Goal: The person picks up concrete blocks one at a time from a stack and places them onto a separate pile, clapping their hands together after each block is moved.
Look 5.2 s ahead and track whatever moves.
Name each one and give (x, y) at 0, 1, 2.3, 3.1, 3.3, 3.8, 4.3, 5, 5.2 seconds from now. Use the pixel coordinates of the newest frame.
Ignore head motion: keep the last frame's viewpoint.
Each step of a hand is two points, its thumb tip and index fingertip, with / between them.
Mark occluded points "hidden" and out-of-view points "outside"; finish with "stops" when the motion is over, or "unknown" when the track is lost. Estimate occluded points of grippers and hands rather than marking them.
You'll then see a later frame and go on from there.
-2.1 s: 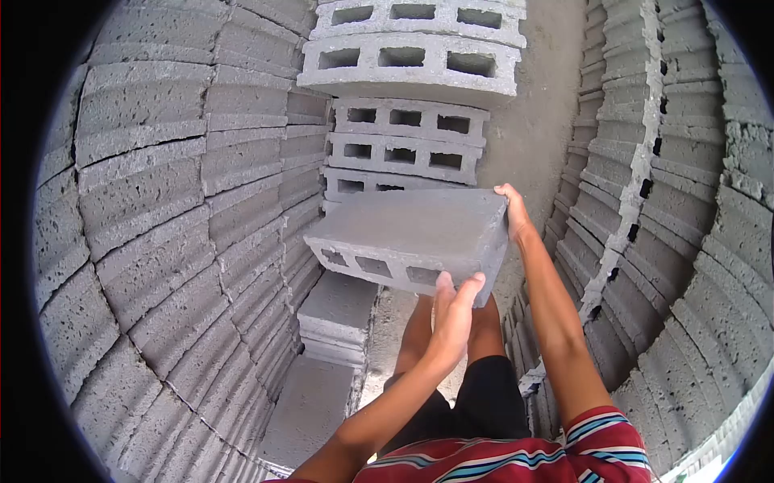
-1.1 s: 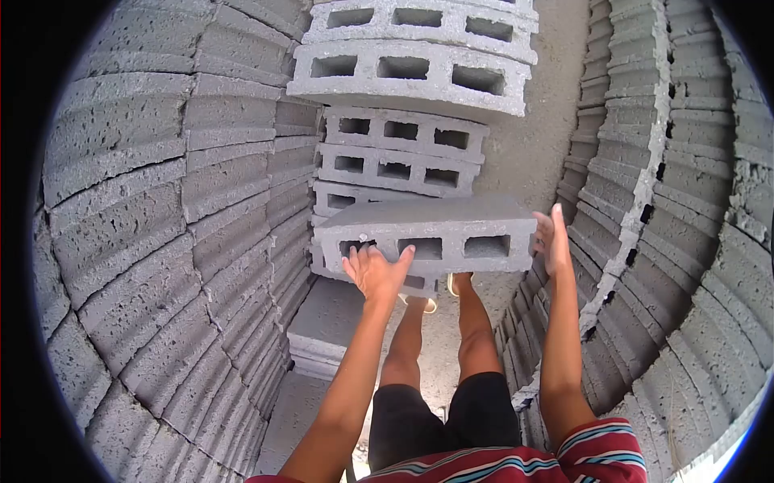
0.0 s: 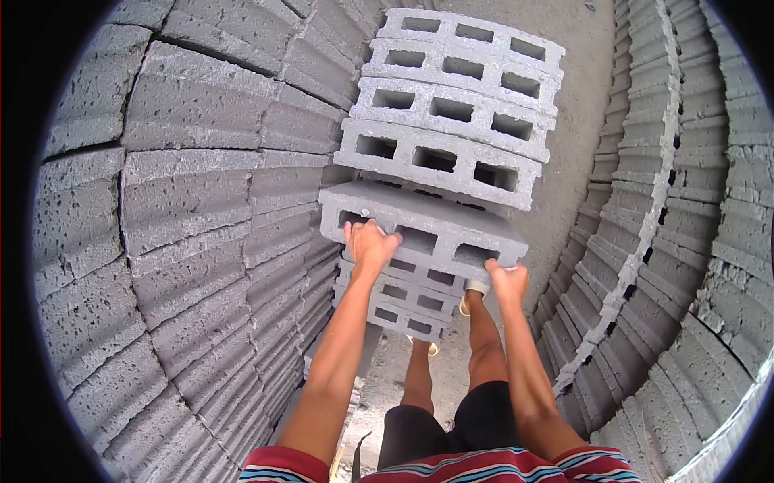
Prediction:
gray three-hole concrete block: (421, 229) (421, 209) stops
gray three-hole concrete block: (341, 348) (341, 348) (341, 348) (342, 348) (342, 348) (384, 362) (411, 348) (421, 345) (423, 344)
left hand: (397, 237)/(383, 237) (400, 206)/(386, 208) (297, 460)/(291, 445) (321, 376)/(310, 361) (325, 378)/(314, 360) (381, 394)/(364, 377) (457, 381)/(442, 376) (412, 369)/(394, 361) (415, 359)/(398, 353)
right hand: (491, 261)/(502, 259) (491, 230)/(504, 240) (336, 444)/(343, 434) (384, 414)/(383, 411) (396, 414)/(395, 411) (408, 398)/(420, 388) (464, 373)/(455, 369) (455, 366)/(468, 359) (459, 363)/(472, 360)

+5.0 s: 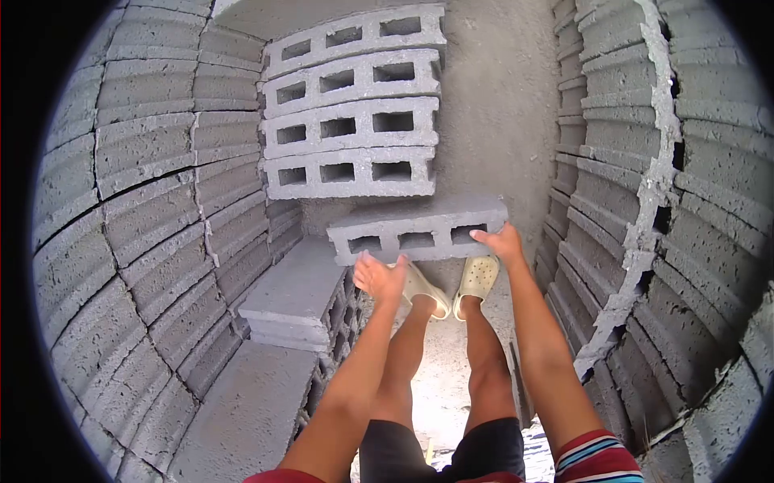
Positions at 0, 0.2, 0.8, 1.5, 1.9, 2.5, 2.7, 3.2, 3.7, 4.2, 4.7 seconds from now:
gray three-hole concrete block: (416, 232) (417, 231) (405, 268) (324, 80) (317, 10) stops
left hand: (405, 256)/(371, 253) (407, 242)/(379, 243) (373, 276)/(359, 272) (268, 88)/(255, 104) (276, 7)/(258, 22) (277, 9)/(263, 20) (281, 8)/(262, 22) (244, 47)/(286, 78) unknown
right hand: (474, 236)/(493, 226) (480, 231)/(499, 224) (489, 300)/(521, 301) (470, 41)/(524, 54) outside outside outside unknown

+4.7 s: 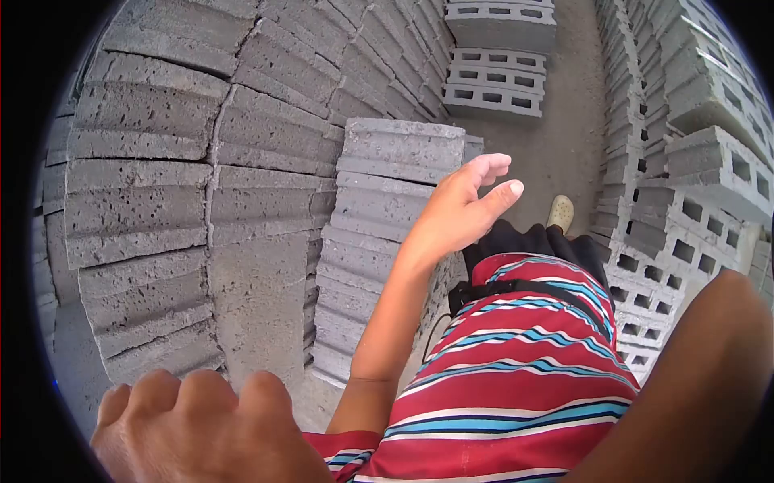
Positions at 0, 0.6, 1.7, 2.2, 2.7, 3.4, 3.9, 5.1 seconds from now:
gray three-hole concrete block: (403, 147) (403, 147) (403, 147) (412, 172) (484, 160) (488, 134) (492, 125) (503, 51)
left hand: (518, 186)/(505, 165) (434, 274)/(415, 251) (344, 112)/(347, 139) (379, 97)/(373, 128) (482, 94)/(448, 109) (440, 126)/(438, 138) (442, 123)/(433, 133) (491, 32)/(479, 33)
right hand: (341, 464)/(329, 433) (520, 290)/(521, 258) (521, 181)/(522, 161) (484, 144)/(480, 159) (554, 107)/(546, 134) (557, 81)/(552, 104) (554, 68)/(554, 93) (568, 38)/(556, 49)

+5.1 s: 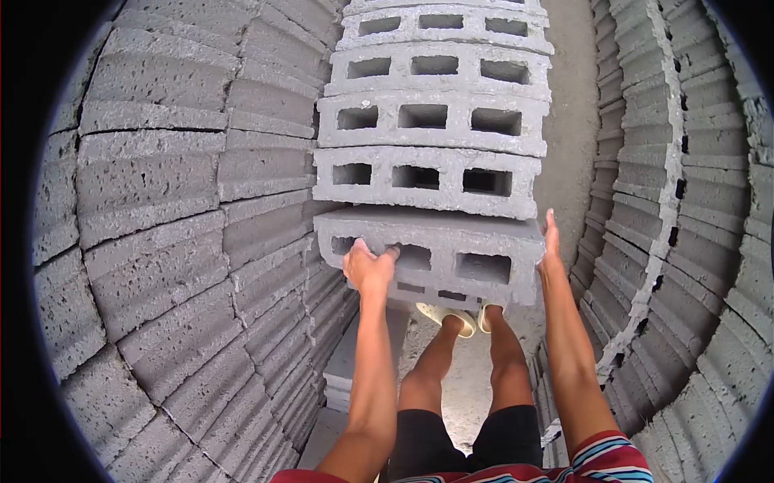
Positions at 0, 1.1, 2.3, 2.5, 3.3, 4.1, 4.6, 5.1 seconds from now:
gray three-hole concrete block: (423, 250) (422, 238) (415, 236) stops
gray three-hole concrete block: (323, 441) (323, 441) (323, 441) (323, 441) (317, 451) (379, 463) (389, 442) (407, 425)
left hand: (395, 250)/(373, 254) (395, 229)/(378, 229) outside outside outside outside outside (349, 468)/(336, 452)
right hand: (553, 208)/(524, 221) (548, 234)/(520, 243) outside outside outside outside outside outside

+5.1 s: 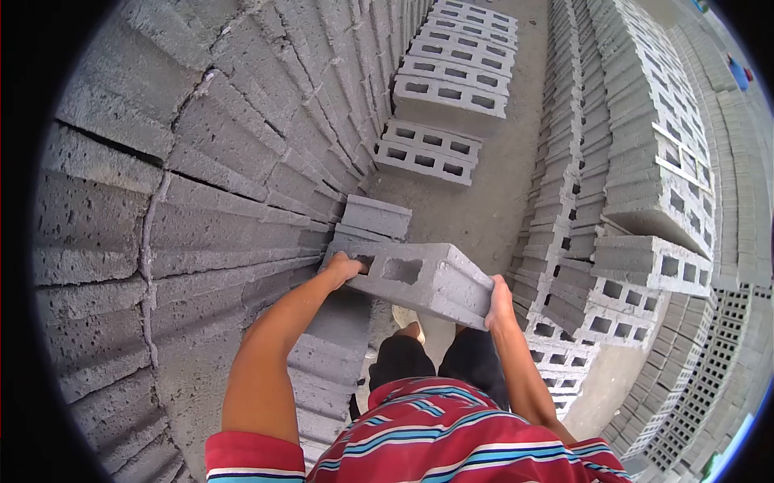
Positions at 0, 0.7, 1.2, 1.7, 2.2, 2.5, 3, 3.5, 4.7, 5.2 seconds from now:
gray three-hole concrete block: (411, 279) (482, 151) (462, 129) (455, 129) (446, 130) (442, 133) (442, 132) (438, 137) (441, 124) (441, 123)
left hand: (366, 270)/(347, 263) (441, 148)/(418, 148) (443, 126)/(428, 124) (443, 119)/(433, 116) (436, 118)/(428, 113) (433, 119)/(424, 115) (434, 120)/(426, 118) (431, 120)/(421, 116) (410, 114)/(405, 133) (416, 117)/(407, 128)
right hand: (492, 275)/(481, 279) (554, 143)/(546, 153) (525, 130)/(514, 143) (510, 132)/(497, 140) unknown

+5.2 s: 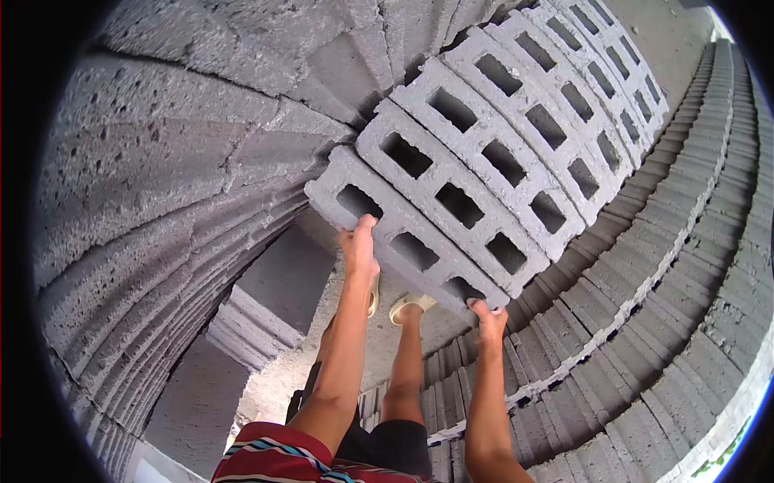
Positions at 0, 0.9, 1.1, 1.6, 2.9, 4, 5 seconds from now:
gray three-hole concrete block: (285, 283) (285, 283) (285, 283) (285, 283) (282, 292) (322, 313) (348, 310)
left hand: (371, 218)/(357, 211) (343, 309)/(348, 301) (327, 370)/(340, 367) outside (236, 290)/(233, 287) (323, 305)/(297, 287) (336, 333)/(325, 310)
right hand: (472, 303)/(481, 293) (466, 299)/(481, 295) (475, 307)/(485, 301) (383, 436)/(392, 410) (301, 366)/(299, 362) (322, 353)/(351, 349) (360, 346)/(390, 350)

